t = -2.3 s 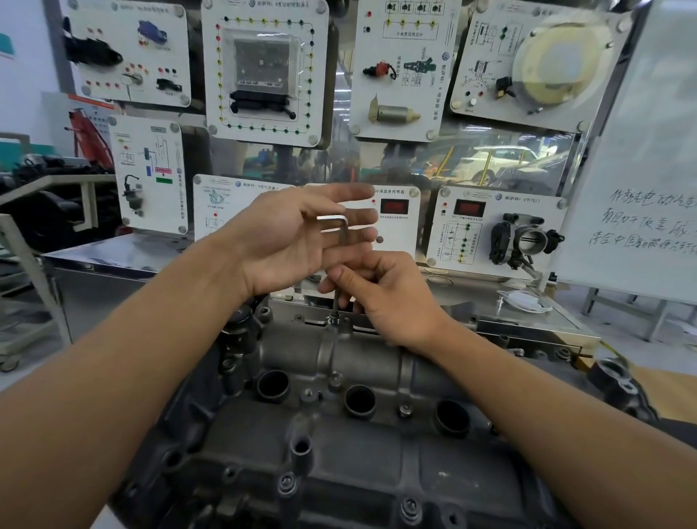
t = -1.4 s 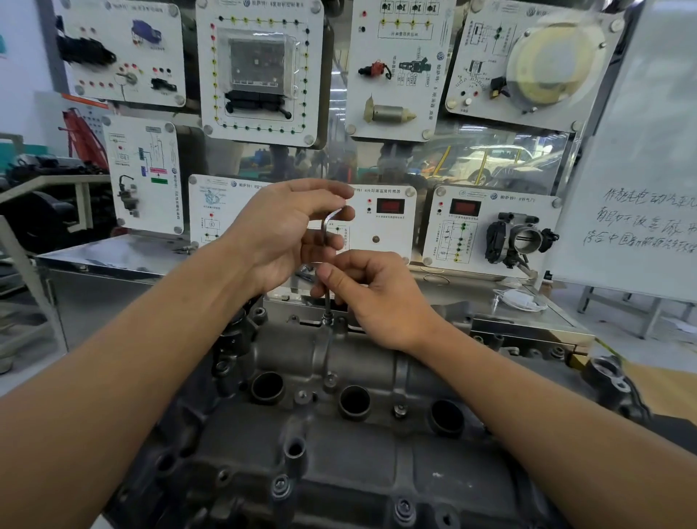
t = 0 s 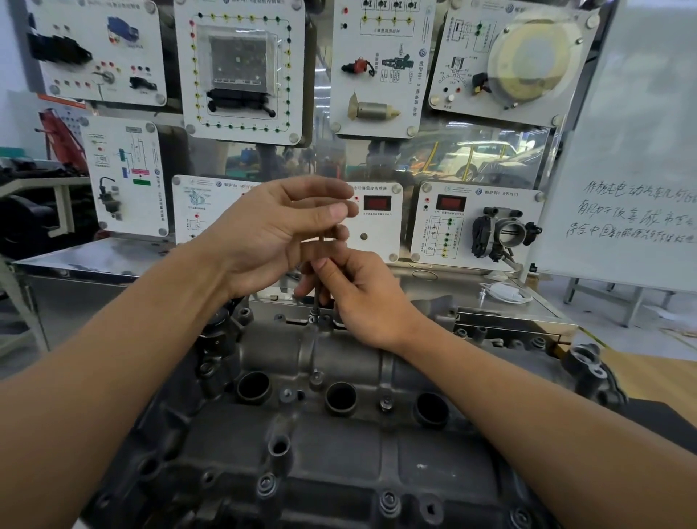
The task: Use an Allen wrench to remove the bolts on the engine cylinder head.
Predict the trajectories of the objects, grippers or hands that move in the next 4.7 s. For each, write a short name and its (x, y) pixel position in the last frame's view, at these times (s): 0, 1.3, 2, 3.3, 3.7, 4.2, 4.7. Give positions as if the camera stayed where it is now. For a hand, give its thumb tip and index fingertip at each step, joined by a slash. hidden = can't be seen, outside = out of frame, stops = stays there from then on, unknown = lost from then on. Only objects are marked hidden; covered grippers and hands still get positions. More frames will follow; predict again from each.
left hand: (342, 215)/(352, 196) (312, 206)/(325, 182) (328, 199)/(334, 183) (347, 201)/(353, 190) (311, 197)/(323, 168) (348, 200)/(351, 186) (323, 203)/(349, 167)
right hand: (316, 258)/(305, 277) (307, 260)/(302, 287) (309, 257)/(300, 285) (315, 257)/(306, 282) (310, 255)/(303, 283) (308, 255)/(301, 287) (320, 244)/(309, 281)

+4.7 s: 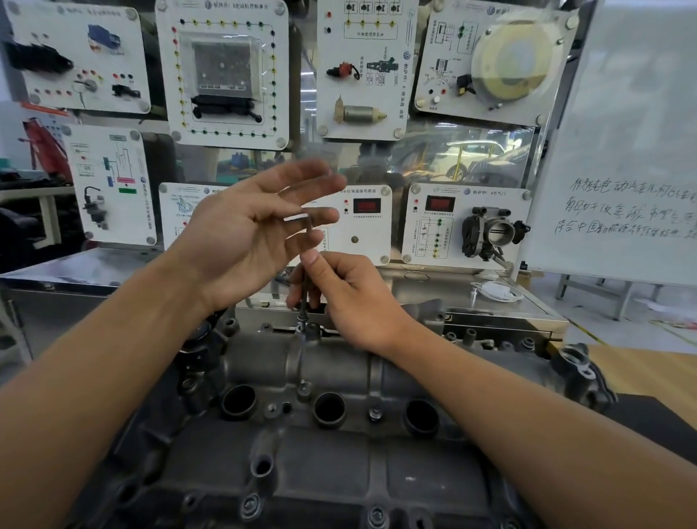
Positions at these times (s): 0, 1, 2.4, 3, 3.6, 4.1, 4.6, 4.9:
silver L-shaped Allen wrench: (306, 268) (302, 270) (318, 247) (382, 268) (380, 271) (377, 273) (382, 274) (384, 276)
left hand: (305, 210)/(329, 173) (324, 209)/(328, 196) (305, 315)/(313, 292) (426, 219)/(424, 234) (412, 221)/(407, 234) (410, 232)/(401, 235) (379, 223)/(408, 228) (386, 234)/(418, 215)
right hand: (305, 251)/(294, 289) (299, 257)/(290, 289) (318, 243)/(306, 261) (382, 271)/(371, 288) (379, 273)/(370, 286) (375, 274)/(366, 293) (373, 278)/(371, 301) (375, 278)/(368, 298)

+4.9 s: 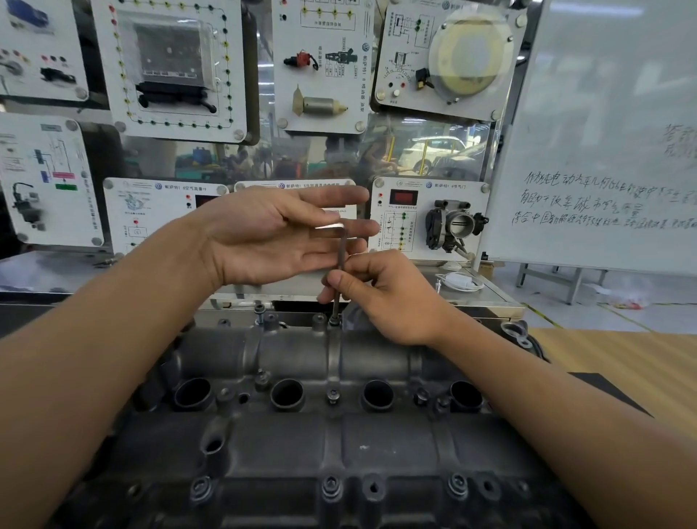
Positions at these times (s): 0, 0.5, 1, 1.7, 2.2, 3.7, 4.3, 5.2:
left hand: (339, 226)/(370, 205) (341, 206)/(349, 215) (330, 207)/(350, 220) (360, 210)/(367, 220) (347, 213)/(372, 181) (345, 209)/(372, 185) (360, 207)/(371, 209) (381, 227)/(390, 206)
right hand: (332, 273)/(326, 293) (326, 267)/(326, 291) (332, 267)/(328, 293) (331, 262)/(326, 288) (343, 256)/(333, 278) (336, 279)/(329, 269) (332, 280)/(332, 282) (335, 280)/(331, 282)

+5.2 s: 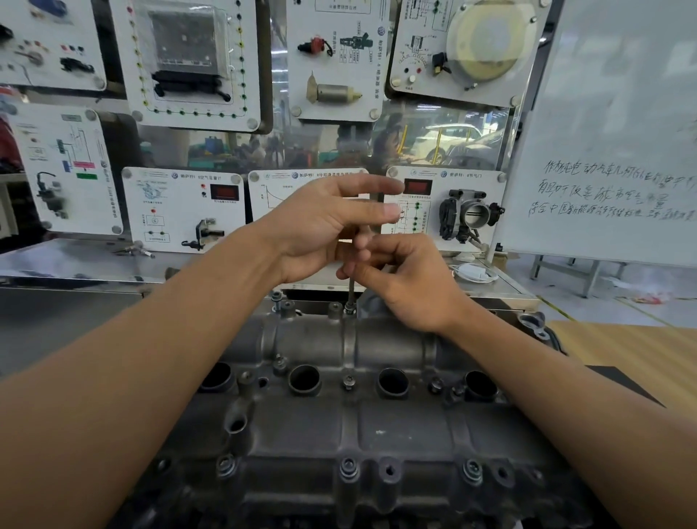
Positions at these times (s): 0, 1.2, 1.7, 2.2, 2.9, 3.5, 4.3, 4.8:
left hand: (398, 216)/(407, 195) (360, 205)/(387, 192) (383, 202)/(388, 204) (356, 205)/(388, 181) (386, 219)/(392, 198) (367, 235)/(374, 239) (364, 241)/(376, 236) (375, 242)/(348, 236)
right hand: (351, 268)/(347, 270) (354, 249)/(342, 270) (344, 265)/(352, 270) (357, 250)/(345, 268) (347, 248)/(344, 263) (351, 259)/(345, 268) (357, 261)/(340, 264) (348, 268)/(353, 265)

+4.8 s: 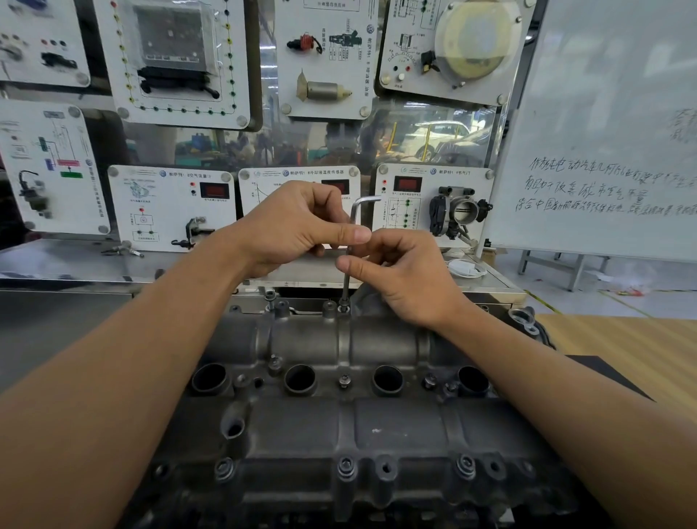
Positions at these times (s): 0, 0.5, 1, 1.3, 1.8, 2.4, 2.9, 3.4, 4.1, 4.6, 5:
left hand: (368, 239)/(342, 233) (355, 232)/(366, 228) (365, 237)/(346, 227) (352, 241)/(366, 235) (368, 242)/(340, 236) (359, 236)/(363, 238) (371, 233)/(359, 232) (374, 235)/(347, 230) (365, 227)/(366, 228) (373, 230)/(375, 218) (368, 226)/(368, 223)
right hand: (342, 265)/(347, 261) (350, 253)/(338, 256) (340, 265)/(348, 264) (346, 258)/(339, 258) (345, 266)/(345, 261) (343, 258)/(340, 262) (346, 258)/(340, 254) (342, 259)/(338, 255) (349, 250)/(337, 260) (344, 259)/(347, 263) (351, 249)/(334, 258)

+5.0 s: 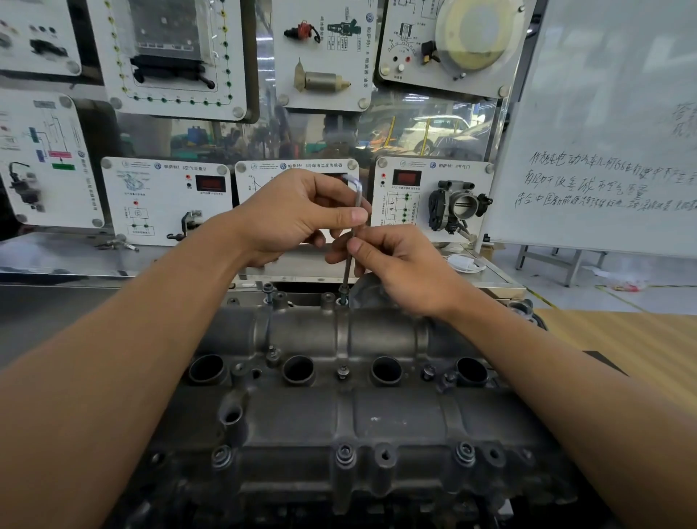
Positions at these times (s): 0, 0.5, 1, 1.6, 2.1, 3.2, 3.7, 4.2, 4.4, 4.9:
silver L-shaped Allen wrench: (352, 235) (355, 228) (404, 189) (435, 226) (420, 247) (432, 258) (426, 254) stops
left hand: (368, 219)/(367, 216) (362, 252)/(354, 247) (351, 291)/(364, 285) (373, 214)/(378, 211) (418, 234)/(432, 229) (438, 249)/(441, 244) (446, 261)/(419, 258) (433, 242)/(447, 238) (442, 244)/(444, 243) (434, 234)/(447, 233)
right hand: (350, 243)/(332, 252) (347, 248)/(339, 259) (393, 197)/(379, 206) (429, 224)/(414, 238) (415, 255)/(426, 283) (419, 267)/(421, 280) (415, 276)/(421, 273) (414, 269)/(417, 275) (413, 266)/(421, 273) (415, 263)/(412, 271)

